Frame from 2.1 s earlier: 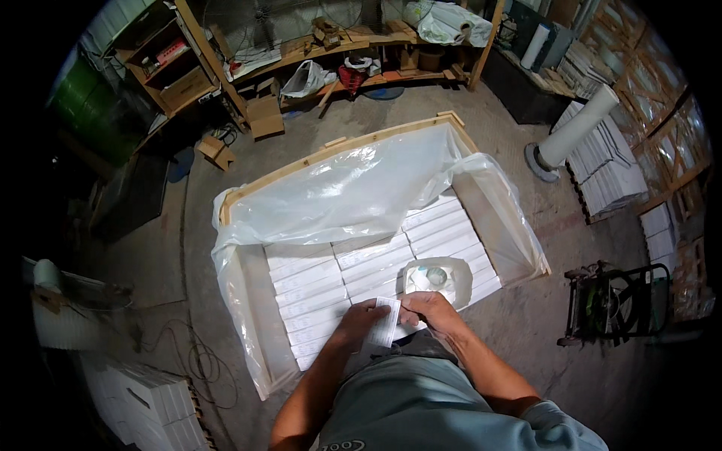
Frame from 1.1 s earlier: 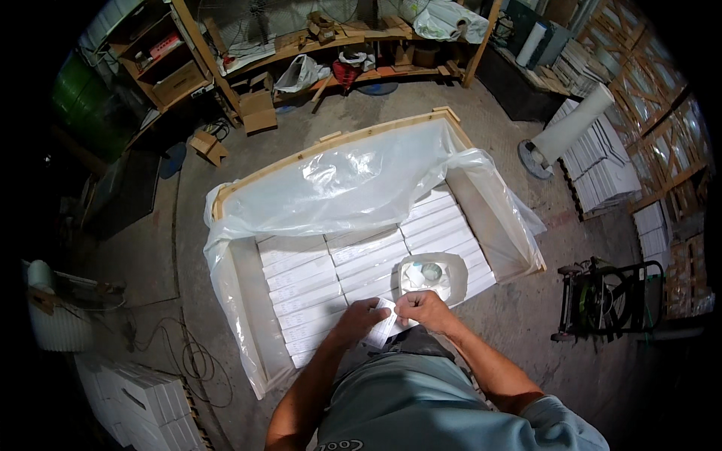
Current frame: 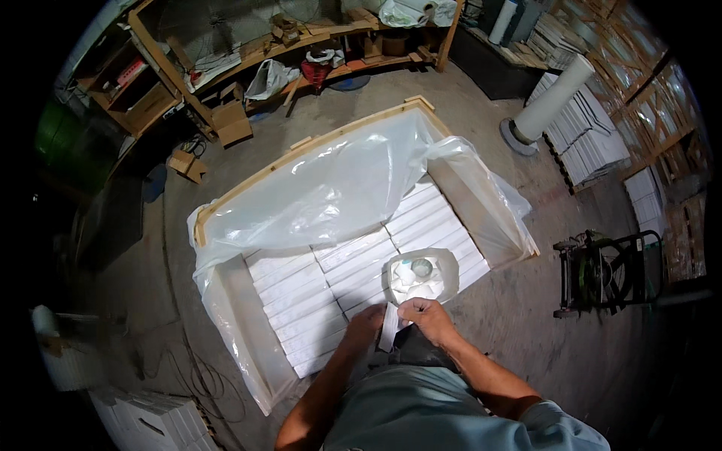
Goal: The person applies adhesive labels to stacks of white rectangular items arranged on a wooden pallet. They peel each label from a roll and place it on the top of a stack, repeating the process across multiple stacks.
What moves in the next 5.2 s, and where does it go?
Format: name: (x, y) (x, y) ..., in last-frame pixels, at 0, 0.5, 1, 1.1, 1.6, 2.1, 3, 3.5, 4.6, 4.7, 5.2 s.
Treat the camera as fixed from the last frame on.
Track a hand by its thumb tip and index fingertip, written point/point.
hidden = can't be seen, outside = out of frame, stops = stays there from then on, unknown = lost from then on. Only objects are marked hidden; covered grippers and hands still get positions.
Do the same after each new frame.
stack of white printed labels: hidden hidden hidden hidden hidden hidden hidden (375, 269) (360, 357) (357, 357) hidden
white printed adhesive label: (389, 327) (436, 285) (440, 278) (432, 287) (423, 249) (403, 238) (400, 229) (335, 264) stops
left hand: (387, 312)/(392, 315) (403, 301)/(399, 303) (417, 283)/(413, 295) (423, 281)/(418, 294) (409, 257)/(408, 264) (392, 231)/(388, 235) (387, 231)/(378, 239) (382, 239)/(383, 250) (359, 314)/(382, 328) (356, 314)/(381, 326) (367, 317)/(375, 321)
right hand: (401, 311)/(398, 312) (446, 290)/(444, 296) (450, 277)/(453, 277) (444, 276)/(448, 276) (439, 243)/(438, 248) (414, 224)/(414, 226) (412, 220)/(414, 224) (401, 241)/(402, 240) (384, 313)/(382, 316) (388, 306)/(387, 310) (384, 312)/(384, 311)

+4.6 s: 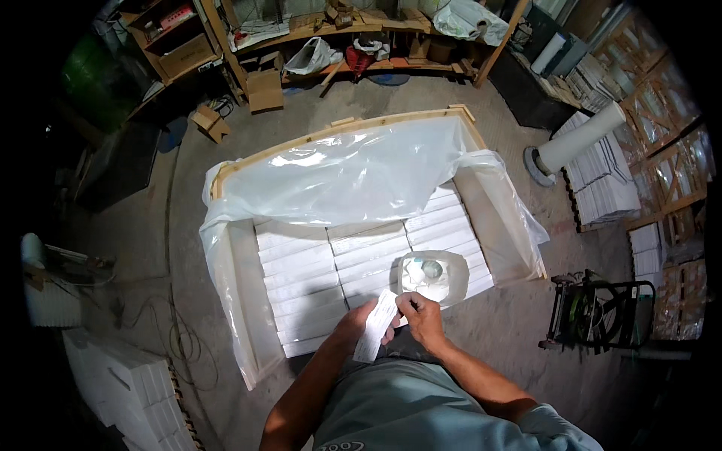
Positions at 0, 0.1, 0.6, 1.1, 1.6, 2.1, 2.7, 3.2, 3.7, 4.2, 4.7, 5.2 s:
stack of white printed labels: (368, 342) (366, 341) hidden hidden hidden hidden hidden hidden hidden hidden hidden (326, 286)
white printed adhesive label: (384, 310) (386, 306) (387, 320) (384, 322) (387, 325) (383, 321) (398, 315) (441, 303) (463, 279) (386, 281) (353, 257) (351, 255)
left hand: (376, 298)/(395, 317) (375, 297)/(395, 314) (385, 302)/(390, 308) (385, 308)/(387, 311) (390, 316)/(387, 310) (386, 315)/(381, 312) (393, 312)/(394, 314) (420, 305)/(415, 307) (424, 290)/(419, 300) (374, 298)/(373, 307) (345, 262)/(342, 268) (345, 261)/(340, 265)
right hand: (402, 301)/(397, 305) (407, 295)/(403, 299) (405, 299)/(403, 299) (404, 306)/(398, 309) (401, 312)/(400, 314) (404, 308)/(404, 308) (409, 308)/(409, 312) (440, 305)/(437, 309) (468, 292)/(471, 292) (402, 286)/(404, 292) (367, 259)/(369, 264) (364, 259)/(367, 263)

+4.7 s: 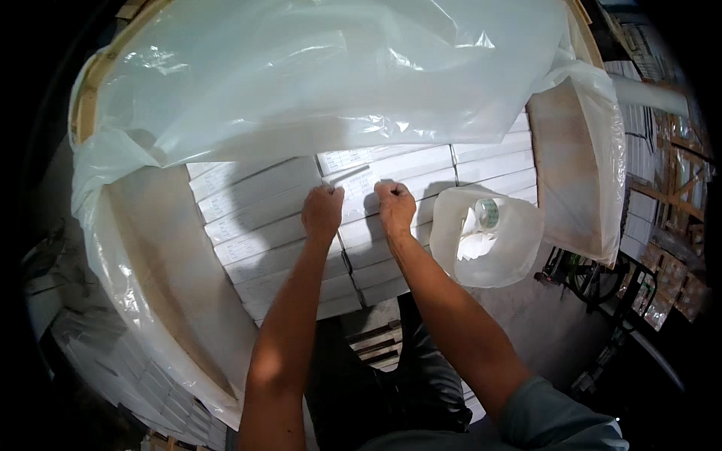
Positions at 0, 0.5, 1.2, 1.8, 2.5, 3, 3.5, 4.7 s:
stack of white printed labels: hidden (307, 229) (344, 287) (413, 385) (470, 434) hidden hidden hidden
white printed adhesive label: hidden hidden hidden hidden (531, 346) (502, 419) (490, 420) (476, 405)
left hand: (340, 189)/(332, 197) (339, 184)/(328, 190) (341, 239)/(351, 251) (421, 338)/(438, 334) (505, 404)/(510, 393) (513, 399)/(504, 385) (504, 400)/(495, 374) (484, 400)/(476, 380)
right hand: (380, 185)/(381, 192) (373, 181)/(376, 188) (362, 261)/(365, 252) (441, 356)/(442, 360) (550, 335)/(540, 326) (546, 386)/(527, 385) (533, 393)/(515, 387) (494, 380)/(490, 368)

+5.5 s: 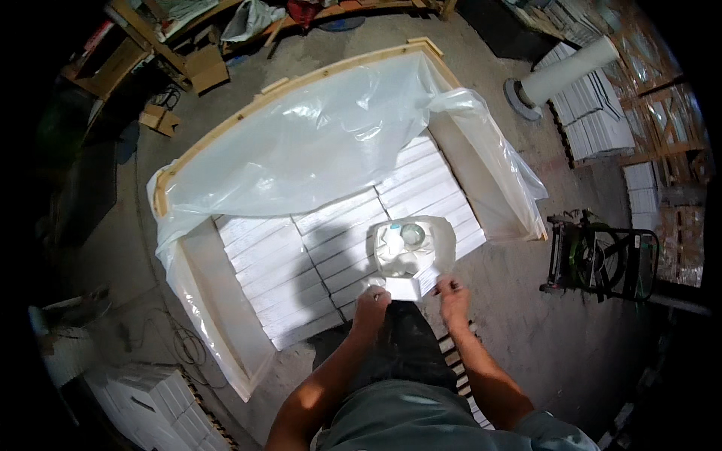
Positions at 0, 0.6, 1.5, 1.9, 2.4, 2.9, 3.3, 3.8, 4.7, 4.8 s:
stack of white printed labels: hidden (380, 327) (323, 293) (305, 282) (316, 307) (331, 338) (346, 346) (359, 345) hidden hidden
white printed adhesive label: (426, 280) (390, 285) (322, 243) (323, 244) (324, 257) stops
scrap of white backing paper: (402, 289) (493, 337) stops
left hand: (387, 294)/(386, 295) (390, 295)/(385, 307) (321, 252)/(319, 257) (324, 253)/(318, 258) (309, 259)/(302, 268) (328, 308)/(341, 314) (351, 319)/(364, 321) (360, 301)/(384, 307) (369, 317)/(376, 315) (372, 318)/(377, 316)
right hand: (442, 280)/(436, 286) (406, 285)/(408, 286) (342, 246)/(343, 249) (343, 248)/(346, 253) (350, 248)/(358, 255) (335, 321)/(336, 316) (361, 322)/(361, 321) (384, 305)/(382, 308) (392, 309)/(384, 312) (391, 310)/(383, 310)

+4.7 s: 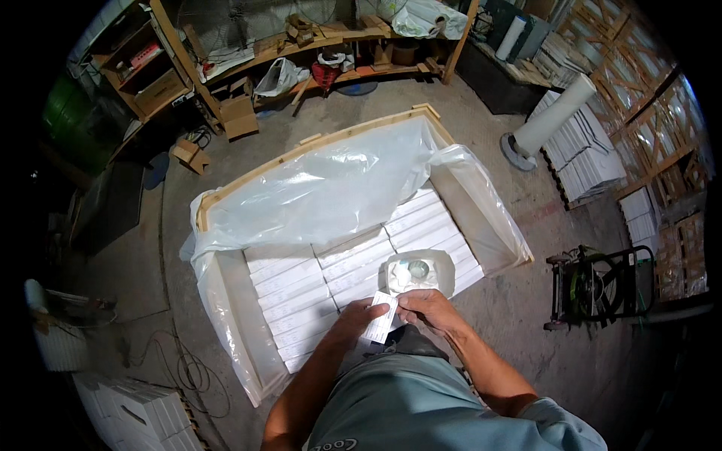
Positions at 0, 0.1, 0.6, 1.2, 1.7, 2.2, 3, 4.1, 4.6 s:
white printed adhesive label: (380, 317) (380, 317) (383, 322) (379, 315) (391, 309) (409, 299) (457, 292) (410, 263) (341, 276)
left hand: (386, 307)/(391, 311) (388, 307)/(391, 311) (390, 315)/(388, 315) (385, 312)/(386, 316) (394, 318)/(392, 318) (403, 325)/(399, 323) (409, 314)/(407, 315) (393, 319)/(389, 326) (352, 316)/(354, 323)
right hand: (404, 300)/(397, 305) (403, 301)/(396, 305) (399, 311)/(396, 314) (405, 304)/(403, 300) (400, 312)/(400, 314) (411, 317)/(410, 320) (417, 318)/(413, 316) (414, 300)/(418, 302) (371, 306)/(373, 309)

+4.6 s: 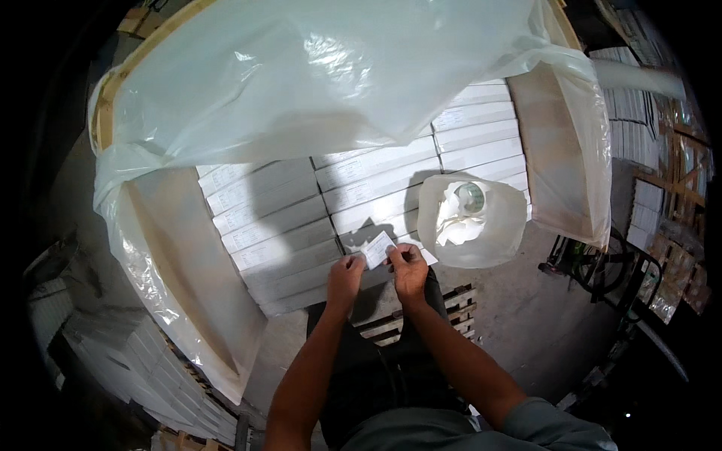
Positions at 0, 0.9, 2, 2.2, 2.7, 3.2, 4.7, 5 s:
stack of white printed labels: hidden hidden (309, 248) (308, 247) (308, 259) (350, 306) (410, 382) (407, 390)
white printed adhesive label: (377, 250) (365, 225) (361, 215) (360, 215) (353, 211) stops
left hand: (360, 258)/(361, 267) (358, 240)/(351, 241) (347, 225)/(344, 215) (346, 225)/(343, 214) (342, 226)/(329, 222) (346, 266)/(359, 275) (413, 355)/(448, 364) (417, 359)/(444, 371)
right hand: (392, 248)/(394, 252) (382, 230)/(384, 230) (376, 218)/(378, 221) (377, 217)/(377, 221) (383, 219)/(392, 225) (357, 287)/(362, 280) (436, 357)/(433, 348) (439, 370)/(433, 358)

